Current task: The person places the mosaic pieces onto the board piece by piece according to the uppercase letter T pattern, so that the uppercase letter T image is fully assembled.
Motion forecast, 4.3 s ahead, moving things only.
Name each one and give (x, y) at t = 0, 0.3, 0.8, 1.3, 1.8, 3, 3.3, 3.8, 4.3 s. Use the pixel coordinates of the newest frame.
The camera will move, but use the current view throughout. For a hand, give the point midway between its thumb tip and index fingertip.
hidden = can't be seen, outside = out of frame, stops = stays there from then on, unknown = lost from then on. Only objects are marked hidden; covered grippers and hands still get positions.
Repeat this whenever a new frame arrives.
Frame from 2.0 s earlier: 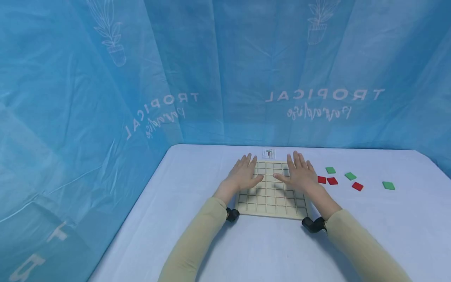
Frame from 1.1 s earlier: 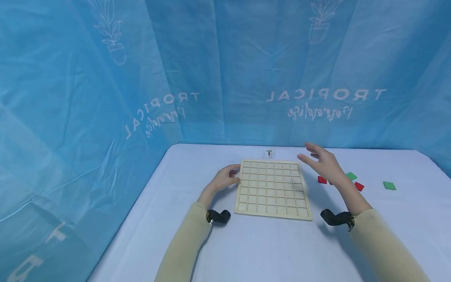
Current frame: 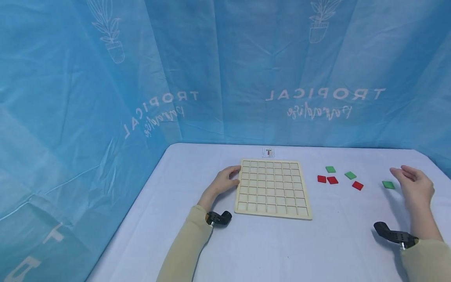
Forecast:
green square mosaic tile: (388, 185) (388, 185) (388, 184) (389, 184) (385, 170) (278, 152) (265, 158) (261, 169) (261, 170)
right hand: (392, 168) (392, 177) (387, 184) (387, 184) (383, 169) (275, 150) (262, 156) (257, 166) (257, 168)

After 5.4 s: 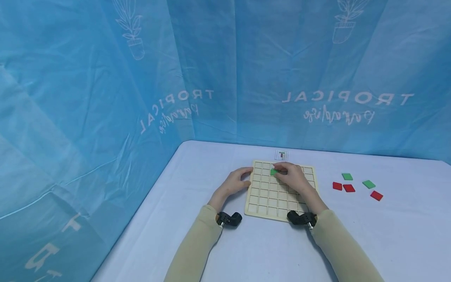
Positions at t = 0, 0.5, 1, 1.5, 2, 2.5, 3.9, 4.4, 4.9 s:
green square mosaic tile: (347, 176) (347, 176) (347, 176) (347, 176) (347, 176) (347, 173) (288, 162) (283, 165) (282, 173)
right hand: (268, 169) (270, 163) (315, 146) (347, 160) (341, 173) (344, 170) (284, 160) (279, 165) (279, 171)

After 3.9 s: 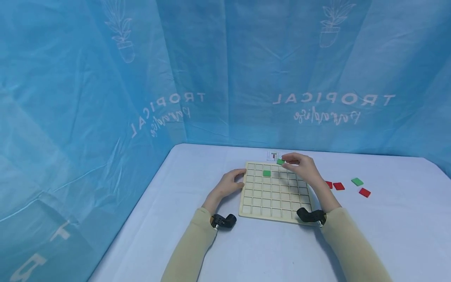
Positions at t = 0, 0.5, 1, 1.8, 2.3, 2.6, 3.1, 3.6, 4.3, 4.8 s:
green square mosaic tile: (280, 162) (275, 166) (275, 173) stops
green square mosaic tile: (357, 182) (357, 182) (357, 182) (357, 182) (357, 182) (357, 182) (357, 182) (356, 182) (361, 174) (343, 159)
right hand: (276, 161) (272, 165) (271, 171) (275, 161) (311, 149) (346, 153) (361, 169) (355, 178) (357, 171) (340, 155)

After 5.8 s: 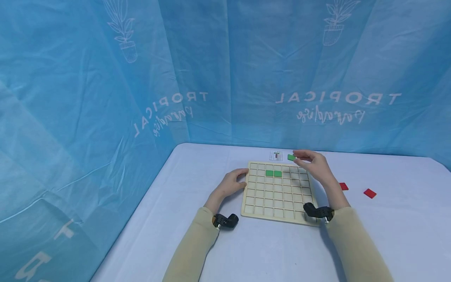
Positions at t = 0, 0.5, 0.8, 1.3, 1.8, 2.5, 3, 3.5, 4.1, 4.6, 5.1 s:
green square mosaic tile: (292, 157) (288, 169) (287, 173) stops
red square mosaic tile: (370, 193) (370, 193) (370, 193) (370, 193) (370, 193) (370, 193) (370, 193) (369, 193) (370, 193) (374, 172) (313, 160)
right hand: (288, 155) (284, 167) (284, 171) (282, 172) (282, 163) (343, 158) (372, 176) (368, 187) (367, 191) (369, 171) (310, 158)

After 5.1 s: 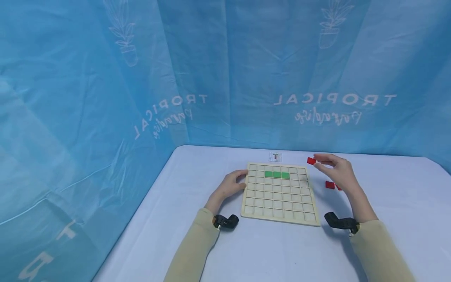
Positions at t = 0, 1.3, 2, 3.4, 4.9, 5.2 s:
red square mosaic tile: (311, 161) (278, 178) stops
right hand: (308, 159) (274, 177) (273, 180) (309, 154) (337, 182) (337, 183)

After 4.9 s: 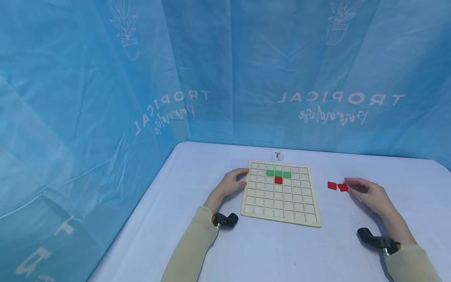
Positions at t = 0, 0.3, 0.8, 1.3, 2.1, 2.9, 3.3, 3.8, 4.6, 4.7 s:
red square mosaic tile: (343, 187) (343, 187) (344, 170) (305, 168) (279, 179) (279, 187) stops
right hand: (340, 183) (340, 184) (343, 168) (303, 165) (276, 177) (275, 185) (275, 185) (289, 166) (333, 172) (333, 175)

